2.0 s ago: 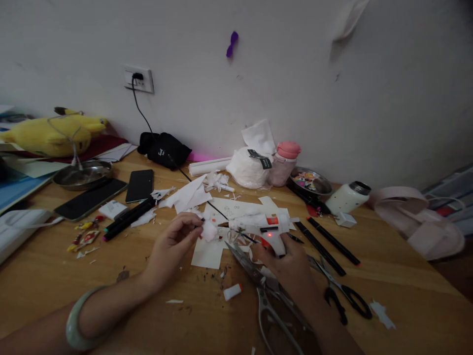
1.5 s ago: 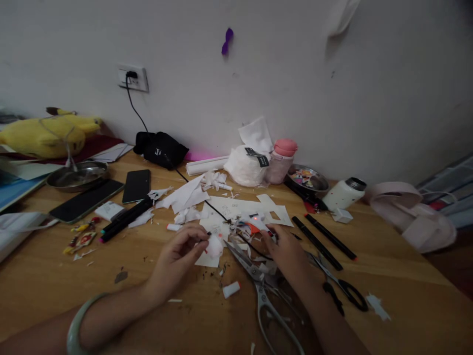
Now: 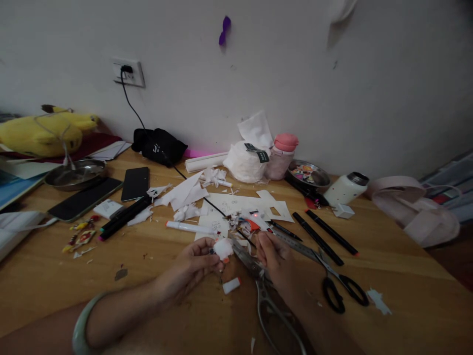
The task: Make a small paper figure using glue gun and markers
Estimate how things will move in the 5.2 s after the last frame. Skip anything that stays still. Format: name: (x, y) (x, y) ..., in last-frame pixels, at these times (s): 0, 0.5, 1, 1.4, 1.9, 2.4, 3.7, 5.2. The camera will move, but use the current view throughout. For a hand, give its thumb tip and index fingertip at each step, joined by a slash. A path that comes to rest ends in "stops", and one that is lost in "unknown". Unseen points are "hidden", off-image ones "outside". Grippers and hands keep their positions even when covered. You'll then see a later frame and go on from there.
small white paper figure: (223, 249) (224, 252) (226, 259) (227, 261) (219, 242) (220, 243) (219, 263) (218, 263)
left hand: (223, 258)/(221, 248) (222, 259)/(220, 251) (226, 267)/(221, 257) (225, 267)/(222, 257) (217, 250)/(216, 241) (219, 254)/(217, 241) (226, 262)/(225, 268) (224, 256)/(220, 266)
right hand: (258, 234)/(260, 254) (241, 251)/(237, 250) (237, 255)/(234, 255) (245, 246)/(245, 254) (249, 240)/(249, 247) (235, 252)/(233, 256) (231, 254)/(228, 266) (228, 262)/(223, 263)

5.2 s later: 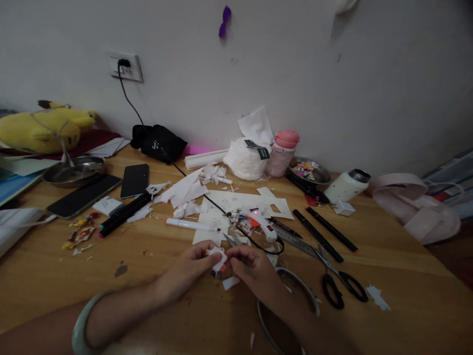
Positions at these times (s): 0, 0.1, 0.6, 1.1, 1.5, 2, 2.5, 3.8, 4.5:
small white paper figure: (218, 259) (218, 259) (218, 259) (219, 261) (223, 253) (224, 251) (219, 262) (235, 249) (232, 249)
left hand: (223, 253)/(220, 262) (224, 254)/(220, 262) (224, 253)/(219, 259) (221, 249)/(218, 258) (223, 253)/(222, 259) (220, 255)/(220, 256) (198, 214)/(200, 222) (223, 267)/(231, 273) (194, 225)/(207, 220)
right hand: (228, 259)/(223, 260) (227, 259)/(223, 261) (226, 258)/(223, 262) (228, 257)/(226, 261) (231, 249)/(230, 257) (231, 249)/(231, 258) (231, 260)/(226, 264) (294, 224)/(287, 229) (263, 191)/(254, 190)

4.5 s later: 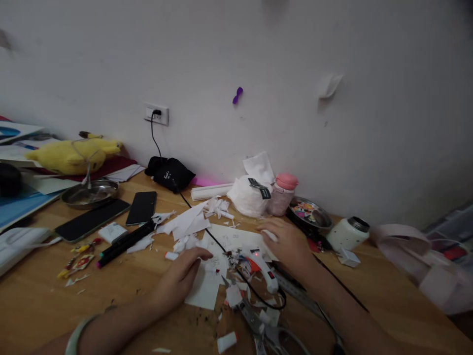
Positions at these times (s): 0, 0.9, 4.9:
small white paper scrap: hidden (190, 228) (193, 261)
left hand: (197, 262)/(210, 258) (194, 234)/(197, 215) (200, 246)/(192, 265)
right hand: (266, 232)/(257, 230) (200, 223)/(197, 225) (218, 259)/(196, 253)

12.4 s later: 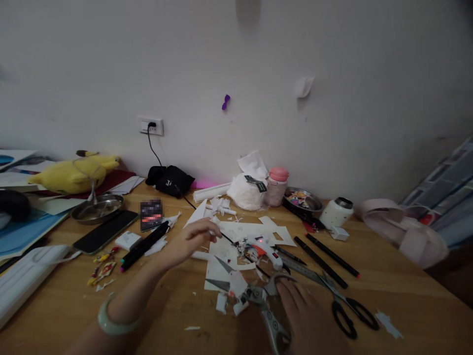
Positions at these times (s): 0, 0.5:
small white paper figure: (238, 285) (233, 297)
left hand: (213, 235)/(221, 240) (223, 308)/(238, 285)

